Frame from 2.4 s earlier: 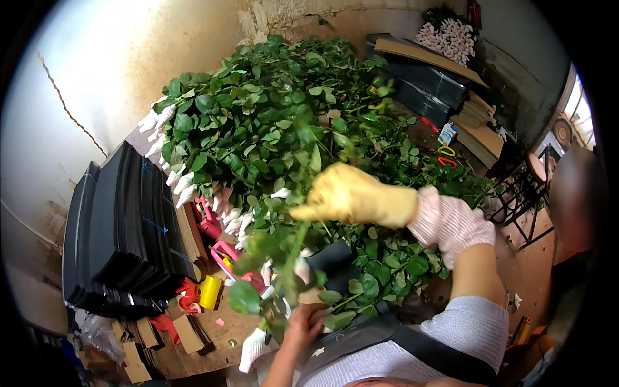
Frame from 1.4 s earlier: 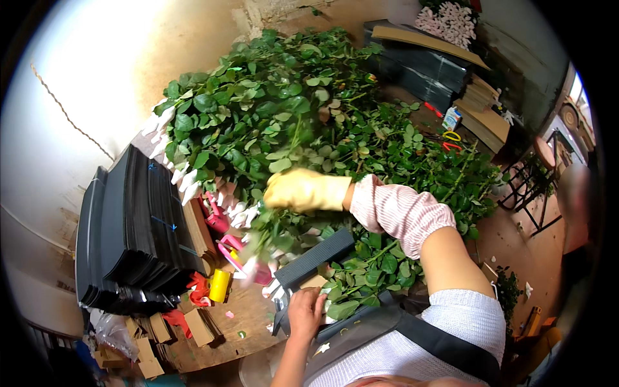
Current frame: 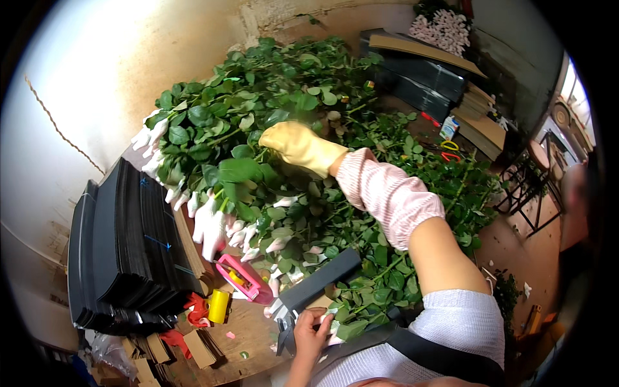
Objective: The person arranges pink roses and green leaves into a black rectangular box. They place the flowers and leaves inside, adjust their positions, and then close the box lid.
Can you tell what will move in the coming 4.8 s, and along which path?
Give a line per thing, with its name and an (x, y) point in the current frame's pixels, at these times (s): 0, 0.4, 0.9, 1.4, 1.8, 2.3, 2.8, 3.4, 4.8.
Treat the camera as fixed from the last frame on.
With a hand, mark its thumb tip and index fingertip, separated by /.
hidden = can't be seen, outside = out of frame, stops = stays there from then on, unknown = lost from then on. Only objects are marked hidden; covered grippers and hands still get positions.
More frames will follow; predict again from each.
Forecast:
pink rose with leafy stem: hidden hidden hidden (303, 154) (262, 181) (358, 278) stops
pink rose with leafy stem: hidden hidden hidden hidden hidden hidden hidden (311, 229) (313, 305)
leafy rose with white net sleeve: (237, 184) (251, 247) (281, 270) (281, 270) hidden hidden hidden hidden hidden
left hand: (332, 317)/(324, 316) (327, 315)/(320, 313) (329, 318)/(320, 316) (327, 317)/(319, 314) (327, 315)/(321, 310) (325, 315)/(302, 299) (328, 318)/(316, 301) (326, 317)/(313, 299) (327, 305)/(311, 296)
right hand: (272, 147)/(262, 147) (289, 212)/(286, 210) (356, 226)/(344, 224) (306, 188)/(304, 183) (361, 158)/(342, 162) (439, 223)/(417, 225) (433, 235)/(417, 227) (339, 222)/(334, 215) (336, 292)/(336, 278)

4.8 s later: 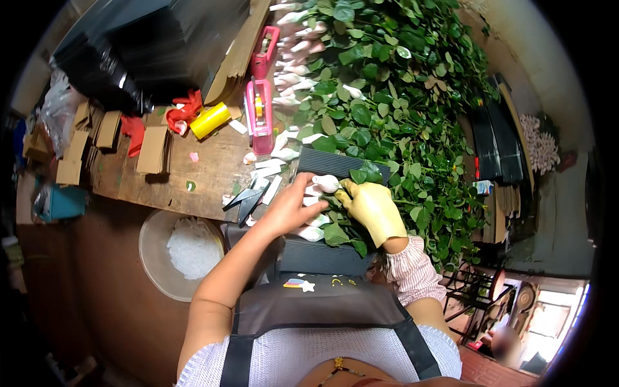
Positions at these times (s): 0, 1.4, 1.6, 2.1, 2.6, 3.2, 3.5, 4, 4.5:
pink rose with leafy stem: (317, 204) (317, 204) (301, 205) (314, 201) stops
white net bud sleeves: (324, 183) (245, 195) (286, 206) (266, 213) (273, 214) (284, 216) (241, 188) (281, 224) (174, 250)
left hand: (323, 198)/(313, 179) (260, 189)/(255, 196) (304, 202)/(290, 208) (284, 209)/(273, 212) (290, 211)/(288, 220) (295, 221)/(283, 217) (251, 204)/(244, 212) (301, 227)/(291, 227) (235, 247)/(229, 229)
right hand: (338, 194)/(345, 184) (338, 208)/(343, 193) (332, 212)/(340, 187) (332, 225)/(338, 187) (333, 218)/(336, 188) (328, 221)/(336, 190) (333, 221)/(340, 186) (327, 239)/(334, 232) (330, 235)/(331, 233)

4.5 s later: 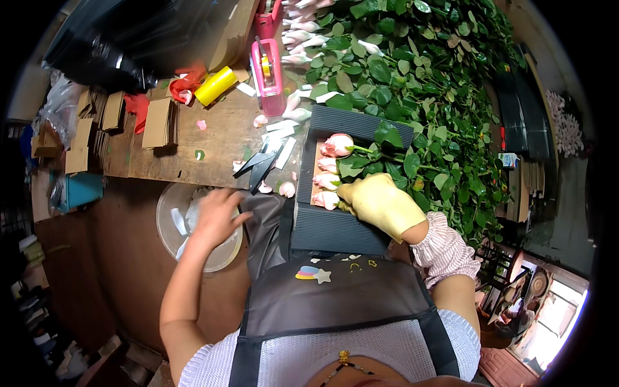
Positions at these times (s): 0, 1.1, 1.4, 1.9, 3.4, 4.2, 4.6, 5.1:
pink rose with leafy stem: (330, 164) (329, 167) (330, 168) (340, 168) (372, 182) (369, 187) stops
left hand: (247, 216)/(241, 197) (338, 192)/(324, 151) (341, 188)/(327, 156) (342, 187)/(327, 164) (356, 176)/(353, 174) (357, 191)/(362, 182) (358, 198)/(360, 188) (355, 187)/(359, 178)
right hand: (348, 202)/(350, 199) (347, 193)/(349, 182) (352, 175)/(357, 164) (358, 178)/(360, 172) (373, 192)/(369, 174) stops

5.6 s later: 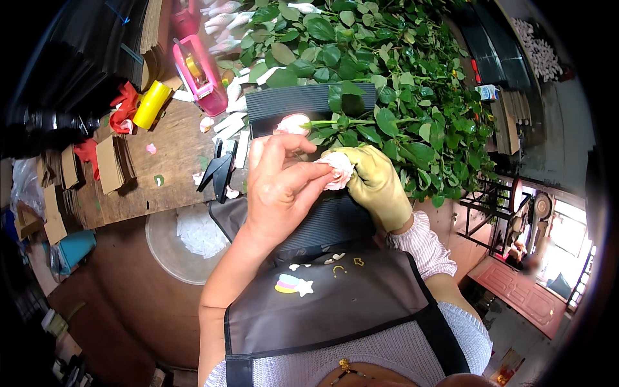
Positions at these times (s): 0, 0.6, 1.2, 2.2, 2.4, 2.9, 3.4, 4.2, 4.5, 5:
pink rose with leafy stem: (336, 170) (332, 168) (328, 168) (296, 170) (293, 170) (294, 173) (294, 171) (290, 161) stops
left hand: (326, 179)/(326, 168) (320, 174)/(319, 165) (269, 159)/(261, 144) (300, 180)/(269, 156) (250, 166)/(251, 159) (301, 199)/(277, 146) (296, 177)/(275, 148) (300, 162)/(282, 152) (298, 162)/(273, 142) (289, 147)/(278, 132)
right hand: (344, 168)/(333, 153) (334, 169)/(333, 153) (340, 168)/(331, 154) (322, 166)/(329, 161) (330, 190)/(337, 181) (332, 186)/(334, 182) (326, 175)/(329, 174) (324, 158)/(326, 148) (313, 143)/(321, 140) (312, 152)/(314, 148)

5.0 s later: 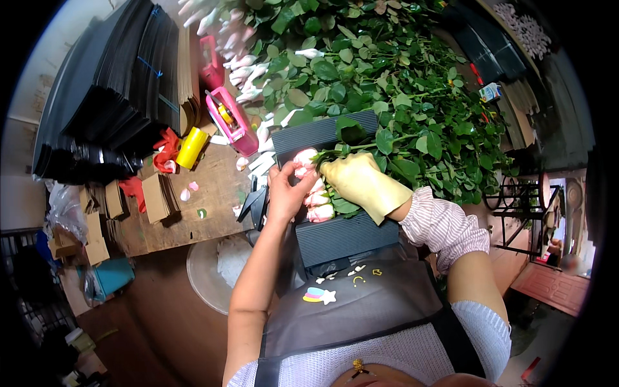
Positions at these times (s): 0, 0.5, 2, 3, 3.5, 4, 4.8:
brown cardboard piece: hidden hidden hidden (156, 194) (177, 175) (327, 169) (325, 180)
brown cardboard piece: hidden hidden hidden hidden (167, 196) (193, 205) (193, 205)
pink rose with leafy stem: (314, 185) (314, 185) (310, 190) (299, 194) (299, 194) (299, 194) hidden
pink rose with leafy stem: (308, 159) (306, 159) (298, 165) (293, 165) (293, 165) (293, 165) hidden
left hand: (314, 176)/(303, 165) (315, 174)/(300, 166) (326, 206)/(303, 169) (172, 202)/(148, 203) (186, 197)/(166, 181) (286, 199)/(285, 192) (319, 213)/(307, 162)
right hand: (334, 179)/(335, 175) (311, 155)/(320, 151) (324, 178)/(312, 171) (349, 191)/(339, 176) (329, 205)/(316, 194) (342, 168)/(346, 176) (330, 195)/(339, 183)

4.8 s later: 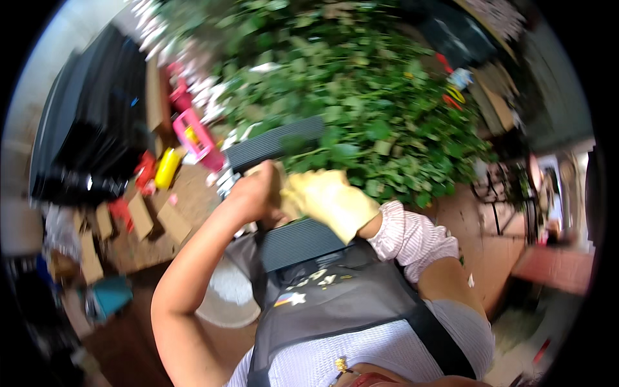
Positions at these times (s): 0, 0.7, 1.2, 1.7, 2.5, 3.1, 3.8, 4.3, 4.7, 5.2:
black corrugated wrapper box: (290, 198) (276, 172) (289, 186) (284, 189) (292, 187) (292, 188) (286, 185) (289, 185) (289, 187) (292, 190)
black stapler: (225, 217) (225, 217) (225, 217) (225, 217) (233, 203) (249, 204) (247, 242) (249, 239) (243, 230) (241, 182)
brown cardboard piece: (283, 189) (274, 179) (268, 172) hidden hidden hidden hidden hidden hidden hidden
left hand: (283, 221)/(267, 173) (272, 178)/(266, 162) (278, 219)/(288, 199) (288, 208)/(290, 189) (244, 221)/(225, 201) (247, 226)/(241, 214) (243, 236)/(241, 231) (244, 229)/(242, 224) (237, 214)/(240, 210) (229, 184)/(231, 177)
right hand: (285, 203)/(295, 190) (293, 213)/(273, 183) (294, 180)/(294, 170) (288, 173)/(283, 171) (311, 194)/(284, 177) (309, 192)/(285, 175) (316, 183)/(288, 169) (318, 185)/(289, 171) (315, 187)/(286, 173) (308, 194)/(284, 178)

